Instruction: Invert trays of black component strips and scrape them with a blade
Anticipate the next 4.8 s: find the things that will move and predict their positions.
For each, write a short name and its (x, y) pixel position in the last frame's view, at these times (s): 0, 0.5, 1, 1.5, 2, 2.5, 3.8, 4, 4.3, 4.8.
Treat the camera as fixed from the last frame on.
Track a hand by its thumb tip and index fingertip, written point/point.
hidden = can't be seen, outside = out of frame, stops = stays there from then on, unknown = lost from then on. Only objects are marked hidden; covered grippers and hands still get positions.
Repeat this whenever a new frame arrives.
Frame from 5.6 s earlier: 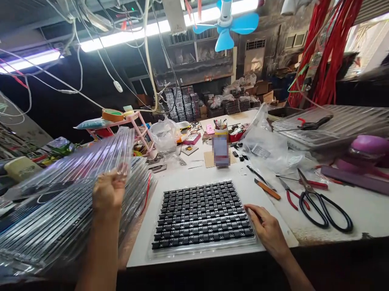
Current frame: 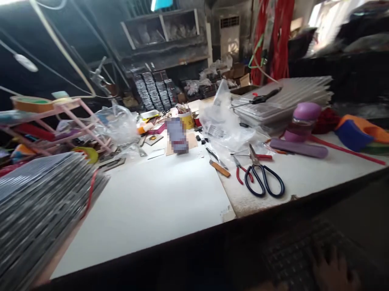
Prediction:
tray of black component strips: (27, 179) (27, 179) (27, 179) (14, 215) outside (0, 234) (158, 208) (158, 209) (167, 204) (162, 205)
clear ribbed plastic tray: (27, 177) (27, 177) (27, 177) (20, 211) outside (9, 226) (160, 206) (163, 204) (163, 196) (207, 149)

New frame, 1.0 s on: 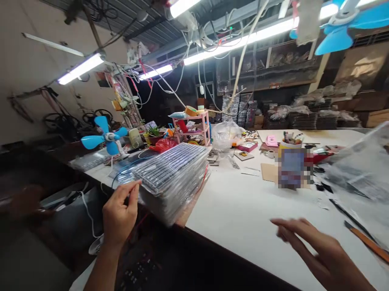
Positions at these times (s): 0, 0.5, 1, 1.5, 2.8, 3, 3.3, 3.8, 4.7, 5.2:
tray of black component strips: (172, 166) (170, 165) (158, 174) (172, 175) (258, 217) (261, 219) (264, 220) (264, 219) (259, 215) (256, 215)
clear ribbed plastic tray: (172, 164) (170, 164) (158, 172) (173, 172) (258, 215) (264, 216) (267, 212) (358, 202) outside hidden
left hand: (138, 188)/(142, 182) (142, 188)/(150, 175) (123, 186)/(127, 174) (130, 178)/(133, 171) (208, 203)/(210, 198) (211, 207)/(213, 200) (203, 199)/(208, 195) (211, 215)/(213, 216) (215, 212)/(214, 201) (215, 213)/(214, 198)
right hand: (286, 241)/(273, 225) (202, 149)/(201, 145) (212, 167)/(199, 159) (221, 165)/(216, 161) (312, 234)/(313, 227) (321, 230)/(320, 223) (329, 228)/(327, 212) outside outside unknown

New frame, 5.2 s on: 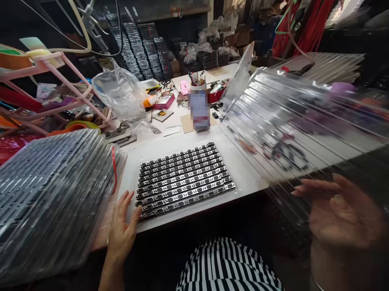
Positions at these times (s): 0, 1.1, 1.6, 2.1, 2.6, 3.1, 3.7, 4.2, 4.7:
tray of black component strips: (182, 178) (182, 179) (182, 180) (179, 183) (183, 181) (185, 195) (182, 200) (183, 191) (182, 192)
clear ribbed plastic tray: hidden (285, 147) (237, 138) (194, 176) (183, 179) (185, 194) (183, 203) (184, 195) (183, 195)
left hand: (139, 208)/(133, 191) (143, 208)/(134, 191) (111, 208)/(121, 190) (112, 207)/(121, 190) (137, 204)/(136, 188) (128, 227)/(134, 208) (109, 220)/(118, 206) (128, 182)/(132, 197) (132, 207)/(131, 198)

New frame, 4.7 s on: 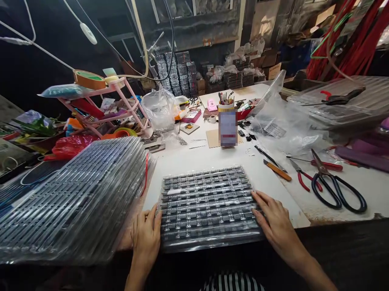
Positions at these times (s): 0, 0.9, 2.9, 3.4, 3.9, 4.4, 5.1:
tray of black component strips: (208, 207) (210, 197) hidden hidden (202, 196) (205, 196) (207, 196)
clear ribbed plastic tray: (208, 205) (105, 152) (90, 172) stops
red-handled pliers: (305, 176) (305, 176) (299, 169) (304, 173) (262, 162) (248, 162) (248, 162)
left hand: (159, 212)/(157, 203) (90, 218)/(69, 207) unknown
right hand: (255, 207)/(251, 189) (259, 186)/(253, 170) (287, 160)/(283, 162) (299, 171)/(302, 172) (266, 163)/(265, 163) (260, 173)/(256, 172) (241, 173)/(229, 168)

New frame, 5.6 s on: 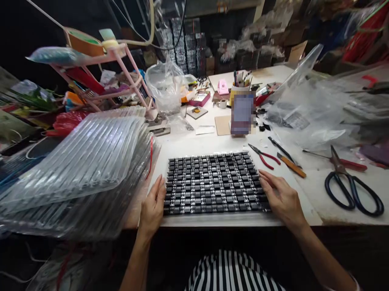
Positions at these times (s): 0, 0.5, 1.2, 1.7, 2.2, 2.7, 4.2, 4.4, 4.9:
orange utility knife: (292, 166) (292, 166) (292, 166) (292, 166) (290, 160) (290, 163) (248, 143) (243, 148) (243, 151)
left hand: (164, 189)/(162, 178) (171, 194)/(164, 176) (181, 205)/(173, 179) (175, 201)/(168, 176) (173, 185)/(167, 169) (169, 190)/(163, 174) (169, 185)/(164, 171) (163, 183)/(161, 173) (164, 186)/(164, 174)
right hand: (263, 183)/(260, 172) (230, 204)/(225, 181) (200, 225)/(196, 185) (235, 164)/(232, 146) (283, 161)/(281, 159) (289, 166)/(293, 166) (250, 141)/(248, 142) (242, 147)/(240, 149) (242, 150)/(241, 150)

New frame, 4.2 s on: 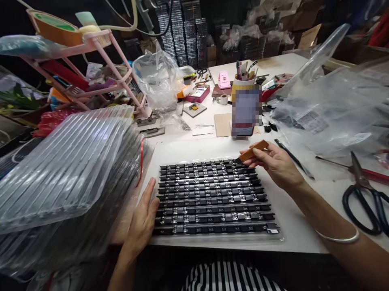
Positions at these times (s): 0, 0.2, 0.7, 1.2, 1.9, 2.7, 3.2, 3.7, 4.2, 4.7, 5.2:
orange utility knife: (252, 151) (244, 156) (243, 160) (243, 160) (274, 145) (273, 158) (302, 169) (290, 186) (300, 236) (294, 242) (296, 243)
left hand: (159, 197)/(154, 179) (152, 196)/(152, 182) (154, 199)/(155, 183) (172, 212)/(176, 192) (170, 185)/(163, 165) (248, 229)/(250, 194) (232, 226)/(235, 199) (174, 230)/(169, 206) (167, 226)/(156, 199) (170, 226)/(158, 201) (248, 240)/(248, 210)
right hand: (255, 149)/(252, 148) (244, 154)/(242, 155) (244, 158)/(243, 156) (246, 157)/(245, 155) (271, 139)/(267, 136) (256, 154)/(260, 158) (282, 161)/(284, 169) (267, 181)/(278, 186) (279, 230)/(284, 227) (294, 241)/(283, 234) (301, 246)/(286, 239)

